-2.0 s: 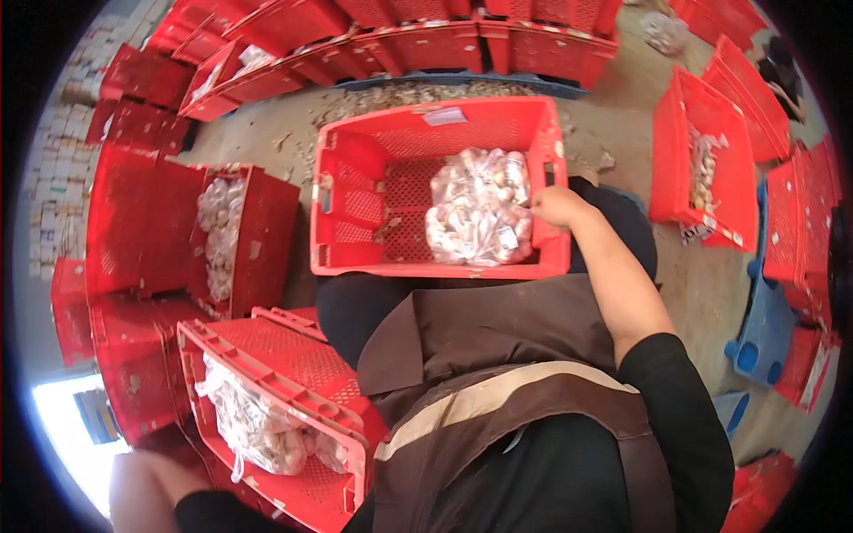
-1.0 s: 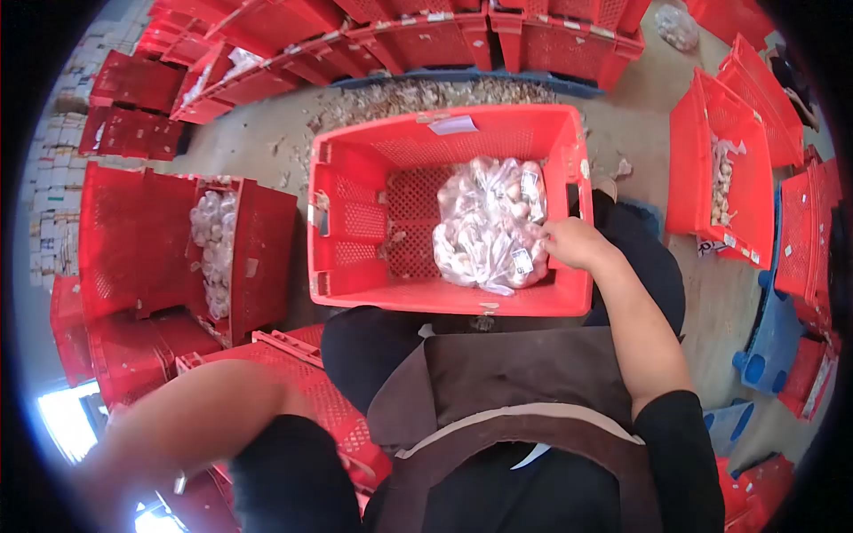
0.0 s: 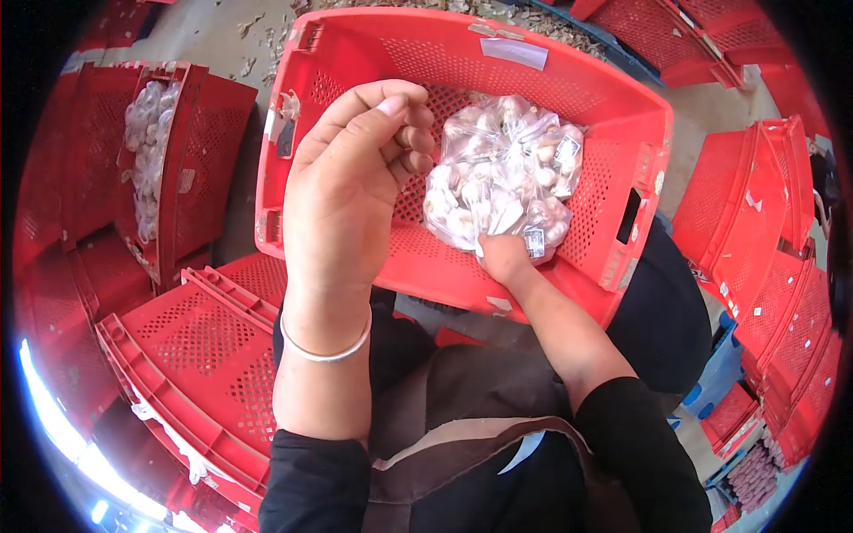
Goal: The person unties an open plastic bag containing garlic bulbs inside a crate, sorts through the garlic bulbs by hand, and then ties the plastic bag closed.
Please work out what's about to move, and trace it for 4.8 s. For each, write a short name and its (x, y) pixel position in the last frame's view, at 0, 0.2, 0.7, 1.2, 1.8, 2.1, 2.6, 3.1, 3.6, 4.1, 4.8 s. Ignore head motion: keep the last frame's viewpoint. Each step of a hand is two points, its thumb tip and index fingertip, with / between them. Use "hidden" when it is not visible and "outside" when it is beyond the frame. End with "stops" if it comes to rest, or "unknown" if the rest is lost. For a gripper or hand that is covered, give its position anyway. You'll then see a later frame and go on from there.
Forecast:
clear plastic bag of garlic: (493, 211) (492, 211) (504, 180) (502, 130) (505, 133) (503, 130) (503, 131) (503, 131) (506, 130) (505, 134) (498, 135)
left hand: (386, 106)/(419, 93) (366, 102)/(395, 90) (452, 117)/(446, 99) (492, 152)/(487, 143) (487, 125)/(497, 108) (491, 121)/(489, 111) (489, 126)/(491, 123) (492, 131)/(492, 126) (482, 138)/(490, 133) (482, 136)/(499, 117) (412, 72)/(427, 80)
right hand: (486, 252)/(487, 247) (485, 259)/(489, 256) (543, 201)/(543, 189) (548, 141)/(545, 114) (538, 144)/(531, 132) (515, 120)/(512, 109) (508, 122)/(509, 117) (511, 126)/(510, 117) (519, 111)/(523, 114) (522, 147)/(517, 132) (566, 120)/(563, 124)

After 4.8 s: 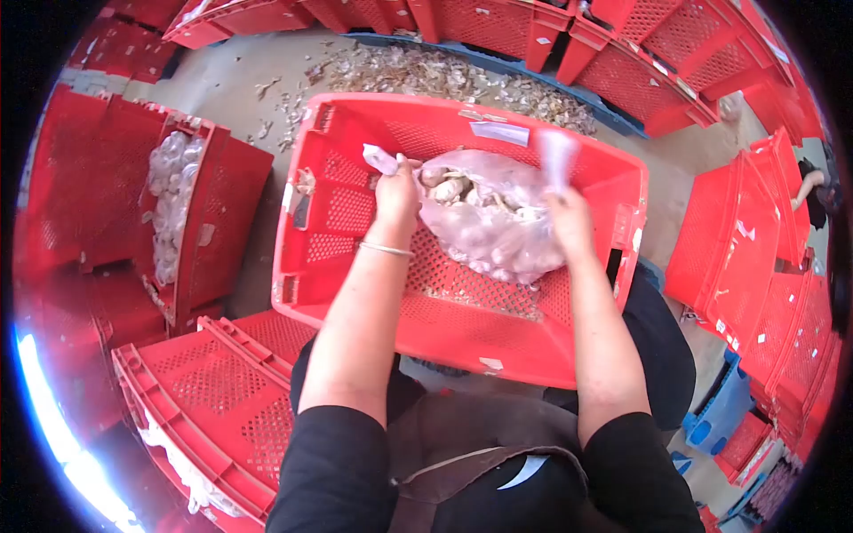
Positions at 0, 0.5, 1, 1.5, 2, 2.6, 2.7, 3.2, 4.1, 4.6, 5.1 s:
clear plastic bag of garlic: (489, 211) (487, 220) (474, 205) (497, 198) (479, 204) (479, 205) (482, 206) (484, 207) (502, 217) (462, 213) (452, 206)
left hand: (410, 159)/(423, 165) (418, 177)/(420, 163) (392, 192)/(409, 175) (442, 205)/(445, 193) (398, 197)/(407, 178) (407, 193)/(413, 178) (411, 194)/(417, 170) (411, 189)/(405, 186) (442, 176)/(457, 185) (413, 182)/(422, 188) (404, 171)/(411, 178)
right hand: (546, 194)/(544, 197) (611, 203)/(612, 190) (538, 232)/(545, 221) (548, 213)/(574, 206) (564, 214)/(557, 195) (544, 222)/(562, 206) (546, 222)/(558, 210) (561, 202)/(548, 194) (588, 207)/(593, 196) (521, 201)/(522, 183) (482, 219)/(482, 195)

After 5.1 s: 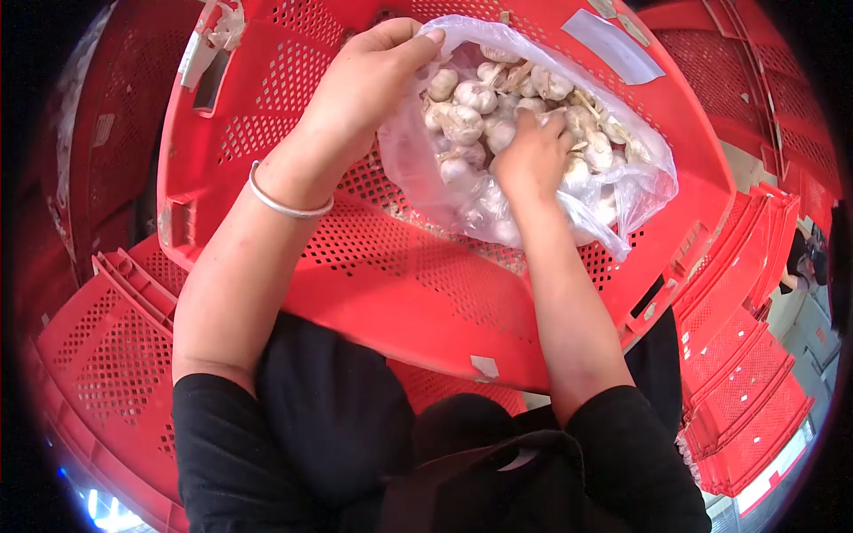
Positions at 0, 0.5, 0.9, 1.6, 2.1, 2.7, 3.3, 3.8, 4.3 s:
clear plastic bag of garlic: (520, 136) (508, 137) (494, 135) (493, 142) (467, 178) (469, 147) (489, 152) (477, 138) (472, 141)
left hand: (442, 36)/(448, 53) (400, 57)/(401, 70) (404, 57)/(404, 77) (410, 66)/(411, 86) (437, 32)/(453, 68) (366, 111)/(374, 45) (389, 116)/(388, 108) (395, 73)/(403, 114) (401, 70)/(405, 115)
right hand: (516, 148)/(526, 113) (479, 154)/(489, 115) (527, 98)/(547, 89) (457, 192)/(461, 156) (578, 156)/(601, 147) (467, 167)/(480, 128) (612, 116)/(607, 109) (548, 98)/(558, 93) (571, 108)/(573, 103)

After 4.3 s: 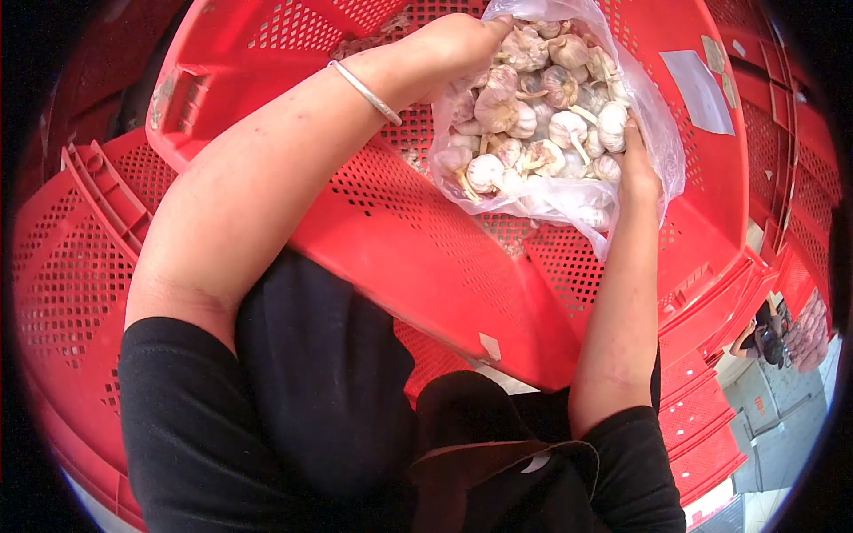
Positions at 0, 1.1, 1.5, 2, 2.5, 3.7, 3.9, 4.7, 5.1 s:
clear plastic bag of garlic: (552, 117) (569, 136) (573, 139) (573, 135) (571, 133) stops
large white garlic bulb: (613, 127) (547, 128) (551, 141) (542, 145) (512, 139) (501, 134) (504, 131) (502, 134) (494, 127)
left hand: (507, 19)/(490, 64) (578, 81)/(535, 110) (583, 114)/(519, 119) (580, 95)/(542, 115) (571, 94)/(535, 120) (544, 80)/(508, 110) (536, 78)/(496, 104) (562, 79)/(517, 93) (541, 74)/(524, 100)
right hand: (629, 122)/(627, 117) (545, 150)/(555, 97) (557, 144)/(551, 108) (579, 135)/(544, 117) (549, 165)/(550, 150) (534, 120)/(522, 133) (531, 123)/(513, 132) (527, 124)/(520, 143) (525, 119)/(511, 120)

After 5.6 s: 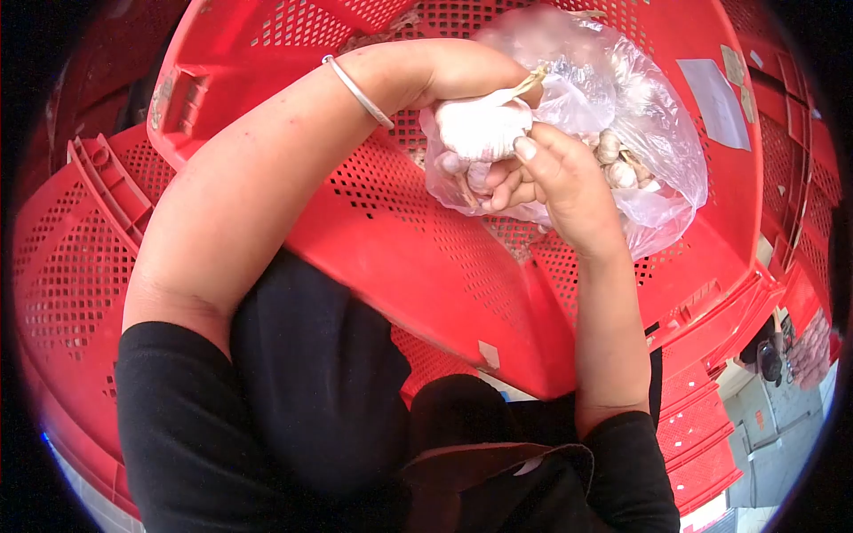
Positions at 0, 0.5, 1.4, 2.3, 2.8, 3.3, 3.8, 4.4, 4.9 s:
clear plastic bag of garlic: (573, 140) (576, 142) (582, 141) (578, 140) (582, 142) (569, 141) (573, 133) (721, 136) (653, 102)
large white garlic bulb: (482, 128) (491, 126) (510, 125) (510, 149) (520, 140) (529, 136) hidden hidden hidden
left hand: (532, 104)/(524, 126) (537, 100)/(539, 118) (567, 73)/(526, 106) (569, 93)/(519, 121) (565, 66)/(565, 105) (569, 73)/(550, 118) (538, 40)/(529, 45) unknown
right hand: (519, 135)/(493, 153) (513, 145)/(517, 148) (531, 127)/(521, 124) (516, 147)/(529, 152) (571, 130)/(531, 148) (684, 96)/(652, 113) (576, 148)/(568, 143) (607, 177)/(598, 170) (661, 122)/(645, 127)

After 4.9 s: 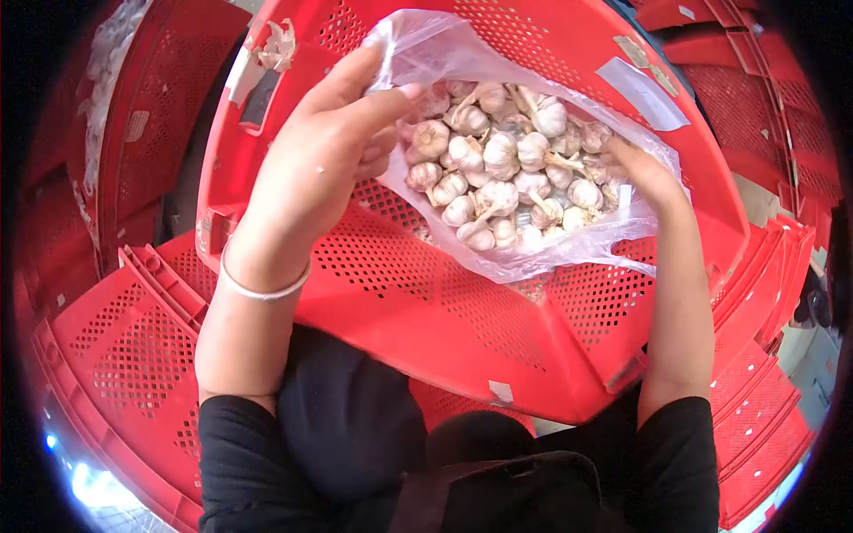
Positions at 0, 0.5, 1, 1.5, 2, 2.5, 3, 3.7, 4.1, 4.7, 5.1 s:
clear plastic bag of garlic: (520, 157) (516, 159) (508, 182) (474, 174) (450, 163) (449, 152) (470, 164) (494, 166) (564, 155) (573, 192) (545, 182)
left hand: (412, 93)/(421, 54) (460, 117)/(461, 81) (450, 143)/(458, 110) (390, 128)/(396, 110) (360, 113)/(365, 94) (365, 114)/(373, 98) (394, 146)/(389, 144) (393, 149)/(379, 151) (692, 191)/(688, 163) (626, 152)/(627, 156) (502, 124)/(501, 162)
right hand: (603, 138)/(598, 146) (460, 165)/(464, 137) (600, 230)/(625, 215) (588, 218)/(582, 180) (615, 195)/(603, 147) (620, 159)/(588, 98) (617, 188)/(599, 137) (617, 198)/(602, 169) (680, 189)/(676, 174) (669, 204)/(666, 190) (647, 193)/(649, 180)

